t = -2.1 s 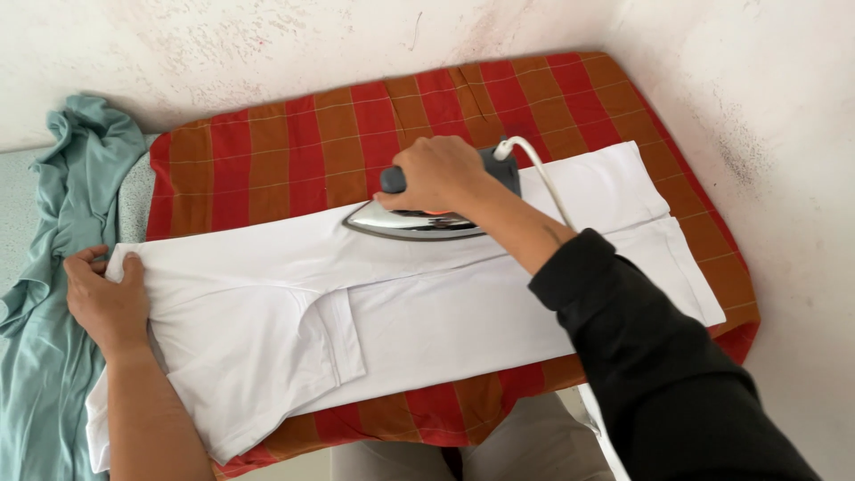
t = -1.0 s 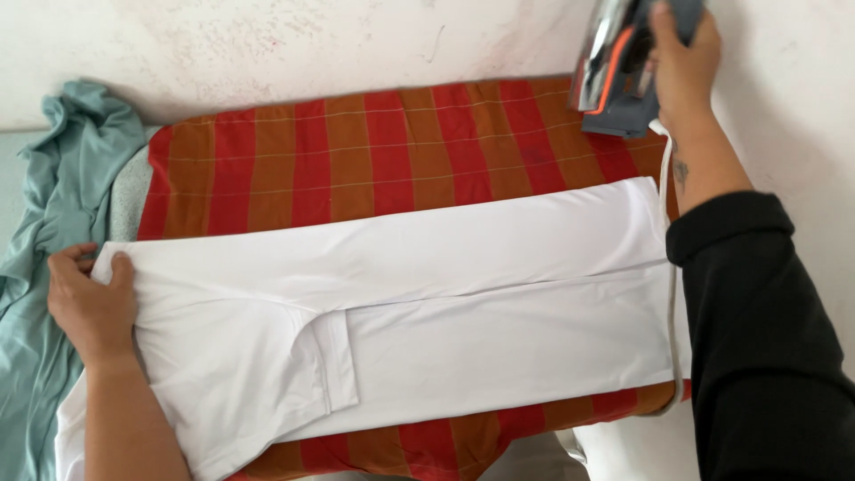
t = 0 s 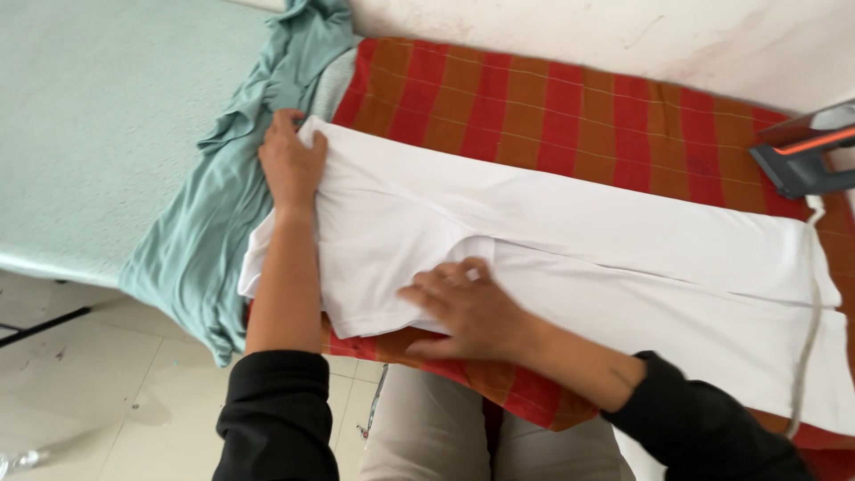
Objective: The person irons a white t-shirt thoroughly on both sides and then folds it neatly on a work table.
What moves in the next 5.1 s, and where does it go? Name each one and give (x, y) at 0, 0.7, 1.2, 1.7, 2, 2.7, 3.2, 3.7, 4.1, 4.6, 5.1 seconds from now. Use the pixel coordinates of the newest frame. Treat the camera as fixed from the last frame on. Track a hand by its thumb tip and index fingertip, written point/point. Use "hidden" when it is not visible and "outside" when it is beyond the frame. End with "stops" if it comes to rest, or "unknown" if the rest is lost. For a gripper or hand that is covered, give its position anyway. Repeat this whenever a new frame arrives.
white t-shirt: (528, 265) (513, 268) (528, 264) (525, 267) (524, 267) (532, 263) (561, 269) (576, 270) (551, 268) (554, 265) (541, 268)
left hand: (318, 136)/(299, 117) (317, 144)/(336, 139) (344, 145)/(336, 148) (342, 135)/(326, 141) (343, 132)/(323, 140) (348, 141)/(339, 113) (401, 176)/(411, 151) (403, 190)/(404, 157) (481, 229)/(471, 191) (514, 251)/(536, 208) (604, 300)/(611, 252)
right hand: (414, 341)/(406, 289) (446, 182)/(441, 176) (499, 160)/(498, 156) (500, 177)/(505, 161) (503, 181)/(503, 168) (469, 196)/(475, 161) (471, 285)/(470, 251) (485, 287)/(482, 279) (659, 231)/(683, 209) (769, 262)/(824, 277) (787, 292)/(808, 274)

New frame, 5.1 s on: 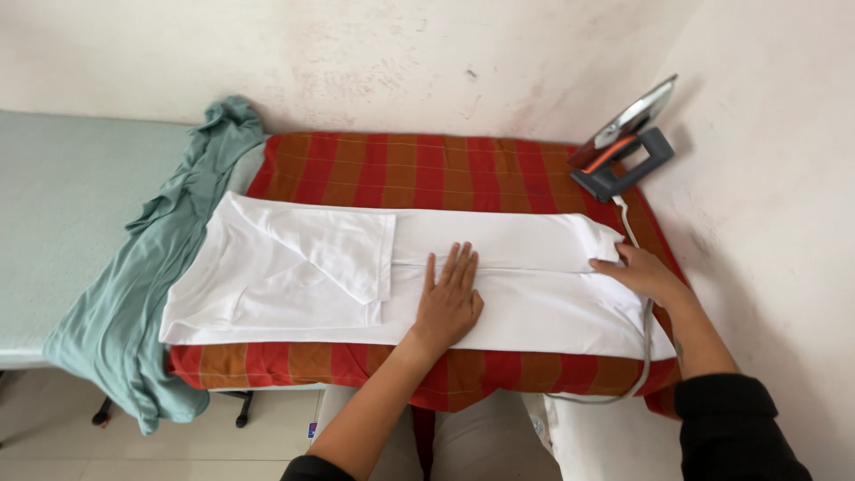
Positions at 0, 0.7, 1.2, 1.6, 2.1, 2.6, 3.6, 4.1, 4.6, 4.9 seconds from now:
white t-shirt: (414, 274) (388, 270) (305, 272) (310, 274) (300, 270) (302, 274) (321, 268) (317, 271) (307, 272) (304, 271)
left hand: (473, 293)/(473, 256) (436, 282)/(443, 253) (226, 232)/(248, 222) (236, 255)/(213, 249) (180, 292)/(166, 267) (175, 300)/(157, 284) (265, 221)/(260, 197) (465, 340)/(469, 304) (415, 250)/(434, 250) (406, 224)/(415, 229)
right hand: (594, 259)/(615, 247) (559, 193)/(563, 198) (255, 196)/(273, 206) (285, 200)/(290, 186) (226, 190)/(228, 184) (249, 194)/(249, 178) (413, 207)/(408, 198) (406, 238)/(402, 219) (403, 324)/(430, 334) (413, 327)/(424, 336)

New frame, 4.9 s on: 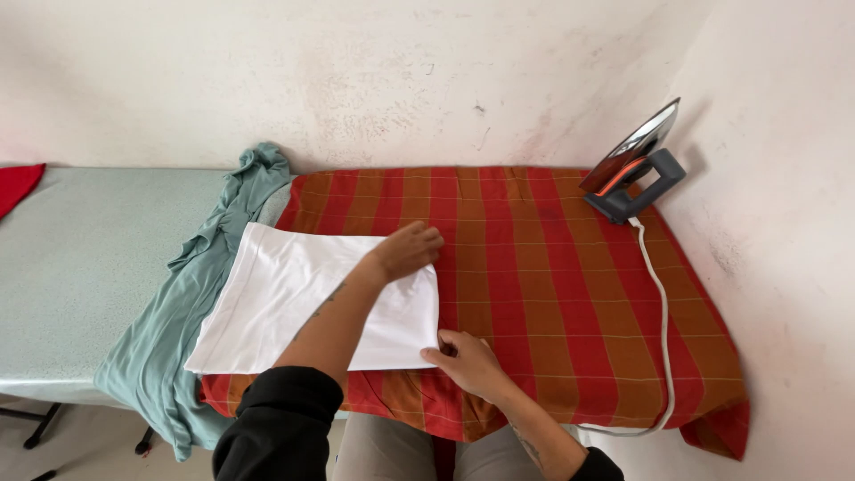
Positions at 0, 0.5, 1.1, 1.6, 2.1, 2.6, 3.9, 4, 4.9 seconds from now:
white t-shirt: (321, 301) (360, 263) (446, 254) (432, 225) (436, 287) (434, 285) hidden hidden (347, 339)
teal shirt: (184, 294) (184, 294) (184, 294) (184, 294) (184, 294) (184, 294) (202, 267) (198, 270) (582, 328)
left hand: (418, 252)/(427, 257) (281, 155)/(273, 156) (321, 105)/(336, 104) (362, 277)/(370, 263) (392, 352)/(382, 340) (385, 362)/(383, 352) (186, 307)/(157, 310) (186, 305)/(165, 303) (393, 460)/(395, 383)
right hand: (423, 353)/(434, 362) (469, 226)/(477, 220) (567, 95)/(578, 91) (573, 233)/(576, 225) (534, 335)/(551, 336) (539, 329)/(548, 338) unknown

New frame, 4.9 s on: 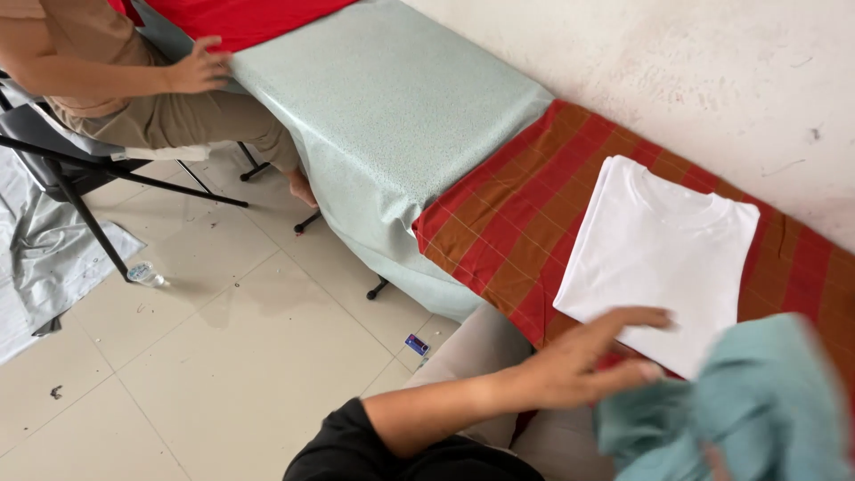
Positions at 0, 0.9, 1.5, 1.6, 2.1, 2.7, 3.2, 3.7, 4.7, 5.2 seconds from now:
white t-shirt: (661, 261) (689, 266) (673, 268) (668, 265) (681, 259) (679, 262) (668, 273) (670, 280) (668, 272) (673, 271)
teal shirt: (741, 408) (844, 412) stops
left hand: (652, 374)/(669, 322) (591, 272)/(565, 271) (595, 214)/(574, 217) (595, 201)/(580, 209) (604, 199)/(603, 193) (568, 251)/(571, 237) (585, 269)/(565, 271) (568, 260)/(575, 265) (584, 245)/(573, 242) (579, 245)/(571, 240)
right hand: (809, 445)/(831, 423) (715, 294)/(754, 295) (739, 235)/(738, 249) (733, 238)/(732, 248) (714, 245)/(753, 229) (702, 307)/(728, 314) (700, 330)/(717, 363) (719, 322)/(719, 356) (718, 313)/(723, 329) (731, 321)/(739, 331)

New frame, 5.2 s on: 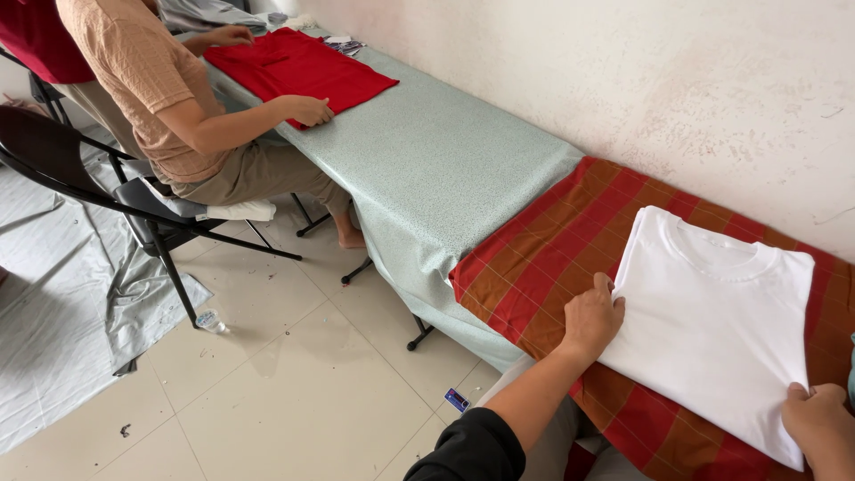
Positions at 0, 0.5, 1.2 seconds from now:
right hand: (802, 384)/(816, 397) (811, 369)/(794, 418) (796, 374)/(803, 401)

